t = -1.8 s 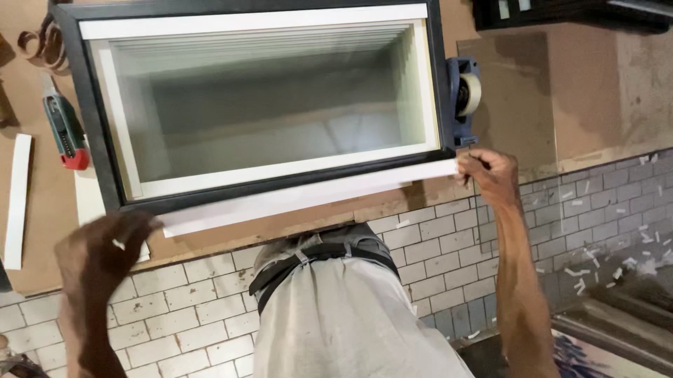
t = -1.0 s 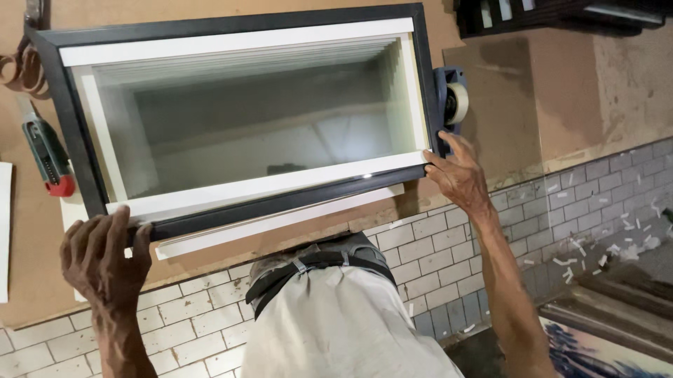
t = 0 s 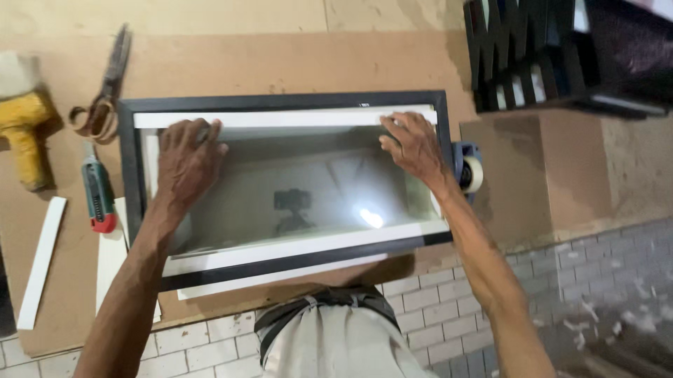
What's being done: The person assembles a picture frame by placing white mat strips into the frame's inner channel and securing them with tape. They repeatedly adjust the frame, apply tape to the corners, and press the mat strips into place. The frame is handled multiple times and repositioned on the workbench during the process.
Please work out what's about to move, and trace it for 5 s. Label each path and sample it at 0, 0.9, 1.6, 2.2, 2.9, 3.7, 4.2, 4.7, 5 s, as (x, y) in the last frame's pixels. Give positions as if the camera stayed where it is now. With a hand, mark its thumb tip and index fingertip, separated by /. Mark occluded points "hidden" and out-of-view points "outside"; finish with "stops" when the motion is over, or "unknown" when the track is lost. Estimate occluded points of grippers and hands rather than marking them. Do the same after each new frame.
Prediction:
long white mat strip: (286, 118) (294, 126) (295, 127) (290, 119) (296, 117) (301, 111) stops
short white mat strip: (42, 262) (42, 262) (42, 262) (42, 262) (42, 262) (42, 262) (42, 262) (46, 241) (13, 253)
left hand: (225, 149)/(220, 124) (176, 137)/(169, 120) (182, 165)/(173, 142) (172, 156)/(141, 125) (180, 145)/(143, 115) (95, 220)/(77, 216) (113, 285)/(87, 288) (63, 270)/(50, 279) (49, 270)/(22, 268)
right hand: (380, 142)/(382, 117) (417, 135)/(420, 115) (413, 150)/(416, 123) (416, 132)/(432, 109) (418, 129)/(438, 106) (404, 274)/(405, 258) (283, 308)/(272, 292) (279, 317)/(269, 302) (274, 318)/(262, 302)

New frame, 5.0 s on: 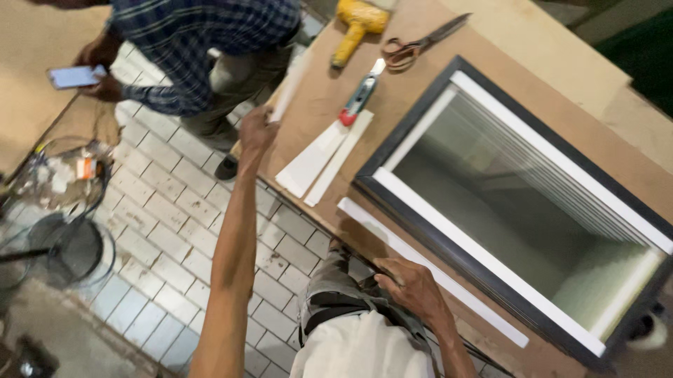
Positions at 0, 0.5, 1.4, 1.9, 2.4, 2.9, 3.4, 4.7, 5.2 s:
short white mat strip: (287, 89) (519, 220) (632, 294) (641, 296) stops
left hand: (284, 116)/(274, 101) (491, 270)/(487, 279) (584, 227)/(594, 206) (592, 270)/(618, 244) (591, 273)/(620, 245) (594, 277)/(624, 249) (593, 278)/(618, 248) (619, 342)/(616, 329) (595, 310)/(587, 301)
right hand: (377, 280)/(377, 261) (469, 286)/(461, 279) (559, 334)/(556, 322) outside/(597, 377) (575, 361)/(570, 353) (564, 351)/(565, 347) (554, 362)/(552, 359) (593, 359)/(611, 332) (612, 321)/(615, 310)

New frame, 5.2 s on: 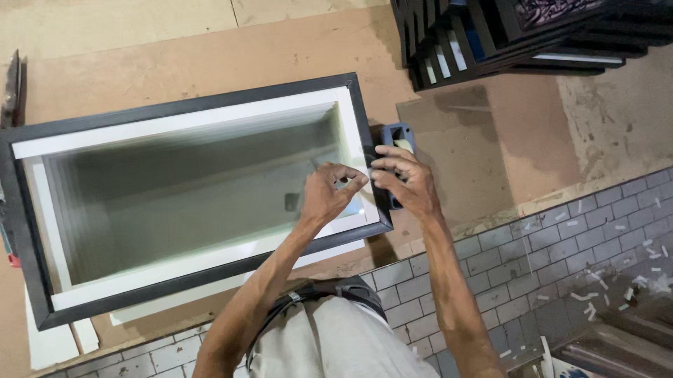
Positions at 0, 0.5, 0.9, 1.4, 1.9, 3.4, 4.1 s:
left hand: (364, 181)/(358, 177) (348, 133)/(343, 108) (349, 137)/(346, 111) (353, 137)/(345, 110) (356, 137)/(339, 110) (355, 136)/(339, 95) (357, 130)/(344, 76)
right hand: (376, 179)/(375, 166) (376, 124)/(376, 111) (353, 125)/(358, 76) (377, 111)/(361, 95) (374, 100)/(353, 94) (398, 84)/(389, 58) (434, 174)/(436, 154)

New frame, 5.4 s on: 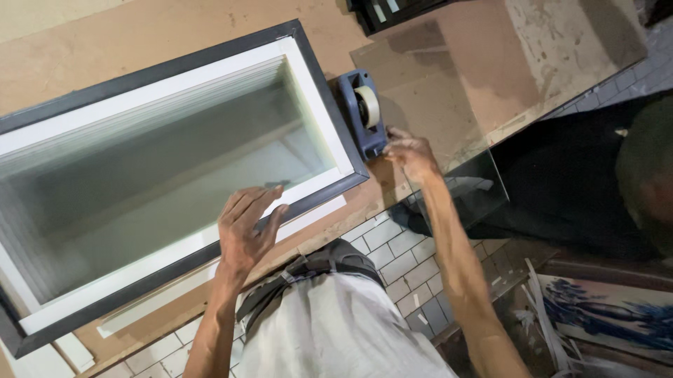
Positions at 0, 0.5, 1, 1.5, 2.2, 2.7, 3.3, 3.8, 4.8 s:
left hand: (286, 206)/(278, 189) (313, 220)/(309, 203) (334, 233)/(338, 221) (375, 213)/(371, 192) (348, 181)/(351, 178) (335, 173)/(341, 159) (318, 181)/(333, 170) (313, 106)/(297, 53) (327, 190)/(342, 160)
right hand: (386, 148)/(385, 147) (379, 156)/(379, 153) (373, 159)/(385, 155) (403, 214)/(391, 196) (366, 210)/(364, 176) (367, 195)/(363, 190) (348, 198)/(370, 157) (348, 194)/(373, 151) (360, 204)/(354, 185)

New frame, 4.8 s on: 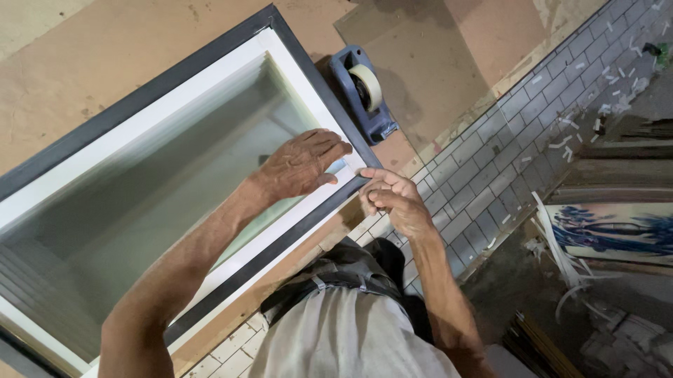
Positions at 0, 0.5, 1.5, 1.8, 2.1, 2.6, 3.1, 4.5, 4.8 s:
left hand: (337, 186)/(347, 152) (342, 184)/(359, 160) (353, 173)/(353, 164) (356, 169)/(351, 161) (360, 170)/(351, 156) (368, 193)/(355, 143) (361, 239)/(353, 243) (374, 247)/(360, 237) (347, 244)/(332, 237)
right hand: (374, 195)/(363, 174) (381, 194)/(366, 178) (425, 225)/(421, 207) (417, 218)/(411, 205) (413, 210)/(408, 197) (401, 138)/(404, 123) (381, 115)/(377, 114) (421, 186)/(396, 179) (367, 222)/(340, 218)

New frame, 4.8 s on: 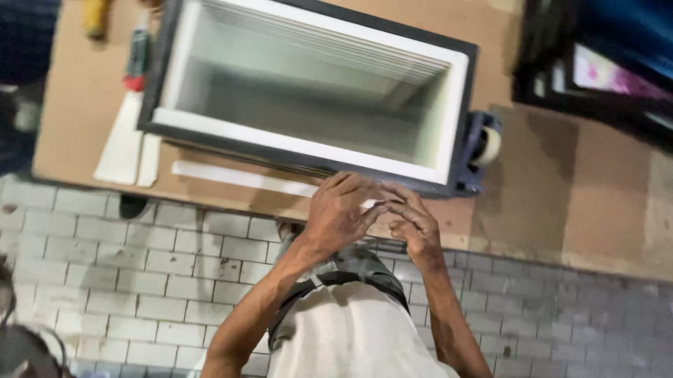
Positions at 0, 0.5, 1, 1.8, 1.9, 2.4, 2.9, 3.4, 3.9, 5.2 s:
short white mat strip: hidden (132, 130) (132, 130) (163, 138) (162, 135) (160, 129) (188, 93) (213, 72) (207, 78) (203, 74)
left hand: (385, 209)/(381, 194) (235, 181)/(218, 172) (142, 153)/(112, 135) (190, 171)/(148, 142) (190, 172)/(147, 143) (172, 173)/(121, 160) (178, 155)/(139, 119) (198, 56)/(145, 0) (210, 42)/outside (201, 18)/outside
right hand: (402, 225)/(385, 205) (350, 191)/(341, 167) (248, 210)/(235, 185) (205, 212)/(198, 190) (201, 211)/(191, 188) (201, 196)/(194, 164) (185, 122)/(199, 98) (220, 83)/(237, 51) (216, 65)/(229, 18) (212, 61)/(242, 20)

